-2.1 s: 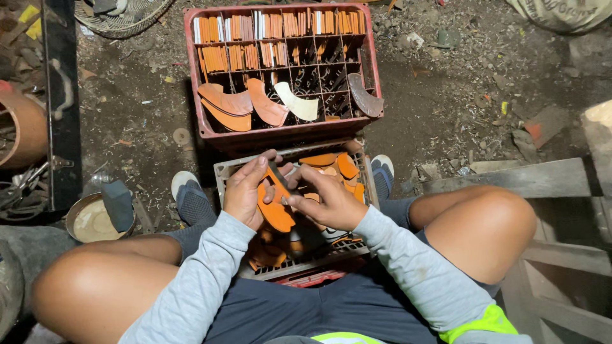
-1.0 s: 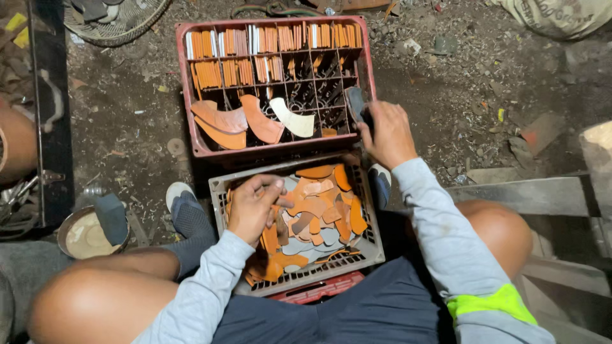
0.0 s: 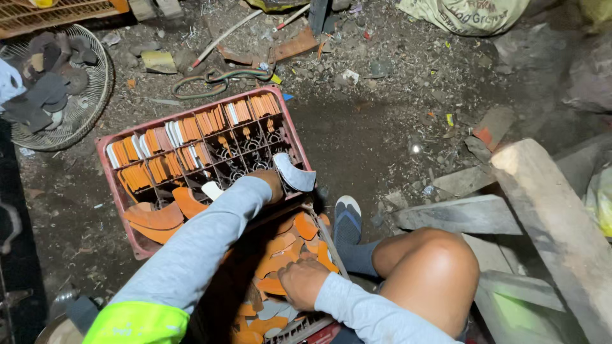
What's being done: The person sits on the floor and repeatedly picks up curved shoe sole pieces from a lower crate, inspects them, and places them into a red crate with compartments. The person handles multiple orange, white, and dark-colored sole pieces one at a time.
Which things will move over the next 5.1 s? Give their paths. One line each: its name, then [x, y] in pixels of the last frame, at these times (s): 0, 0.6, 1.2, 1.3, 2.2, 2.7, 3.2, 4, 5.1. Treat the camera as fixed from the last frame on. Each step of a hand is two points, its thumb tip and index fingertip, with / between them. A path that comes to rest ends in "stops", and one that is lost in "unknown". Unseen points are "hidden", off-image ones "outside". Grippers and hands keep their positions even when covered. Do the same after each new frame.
bunch of orange sole pieces: [272, 285] [283, 249] [267, 248] [269, 262] stops
dark-faced curved sole piece: hidden hidden hidden hidden hidden hidden hidden [253, 261] [227, 287]
left hand: [277, 193]/[274, 188] [260, 199]/[255, 187] [186, 325]/[175, 324] [209, 309]/[204, 309] [245, 315]/[231, 309] [245, 306]/[237, 305] [257, 290]/[248, 298] [214, 295]/[217, 284] [193, 286]/[204, 262]
right hand: [293, 292]/[290, 278] [294, 257]/[300, 243] [281, 263]/[271, 236] [249, 319]/[233, 288] [288, 269]/[288, 256] [290, 268]/[285, 255] [294, 265]/[288, 252] [262, 262]/[266, 259] [229, 319]/[219, 280]

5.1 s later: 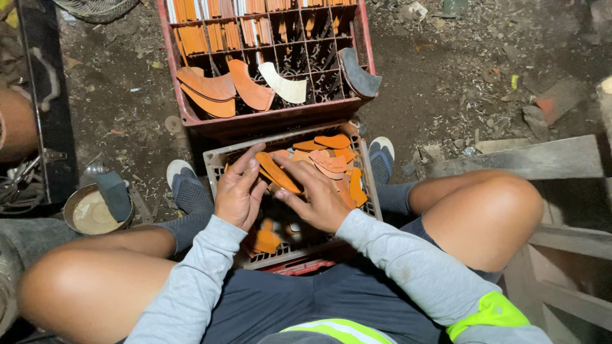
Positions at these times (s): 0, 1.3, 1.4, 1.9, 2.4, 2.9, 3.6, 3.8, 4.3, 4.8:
orange curved sole piece: [274, 174] [226, 177] [232, 186] [268, 177] [332, 177] [322, 181] [321, 173] [292, 170] [286, 180] [284, 183]
dark-faced curved sole piece: [282, 170] [229, 177] [235, 186] [270, 177] hidden hidden hidden [294, 168] [292, 170] [290, 171]
orange curved sole piece: hidden hidden hidden hidden hidden [263, 176] [274, 190] [279, 187] stops
left hand: [252, 161]/[262, 146] [212, 147]/[224, 143] [229, 150]/[240, 149] [263, 152]/[271, 146] [288, 199]/[273, 199] [284, 188]/[278, 188] [291, 200]/[272, 182] [282, 173]/[278, 157] [274, 165]/[281, 155] [260, 159]/[263, 158]
right hand: [281, 196]/[279, 158] [341, 213]/[341, 205] [332, 234]/[326, 228] [277, 197]/[281, 183] [340, 190]/[344, 175] [332, 194]/[335, 177] [329, 187]/[331, 166] [301, 192]/[299, 175] [284, 205]/[289, 180] [305, 166]/[307, 165]

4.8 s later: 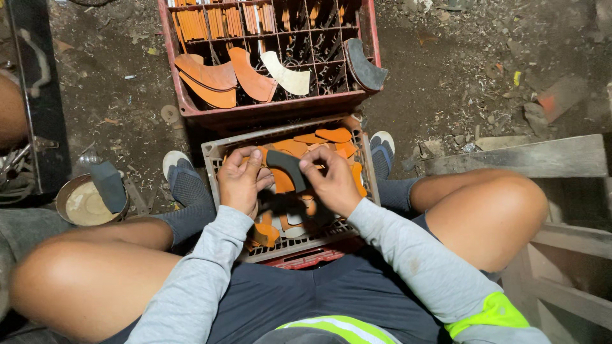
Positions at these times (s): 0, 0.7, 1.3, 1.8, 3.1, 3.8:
dark-faced curved sole piece: [288, 165] [279, 170] [274, 174] [282, 169] [367, 68] [367, 68]
left hand: [257, 153]/[260, 151] [258, 154]/[265, 144] [255, 152]/[266, 141] [267, 156]/[271, 140] [256, 171]/[259, 166] [262, 178]/[249, 181]
right hand: [303, 161]/[305, 159] [285, 191]/[288, 173] [278, 206]/[280, 174] [285, 200]/[288, 173] [339, 162]/[341, 153] [336, 177]/[341, 165]

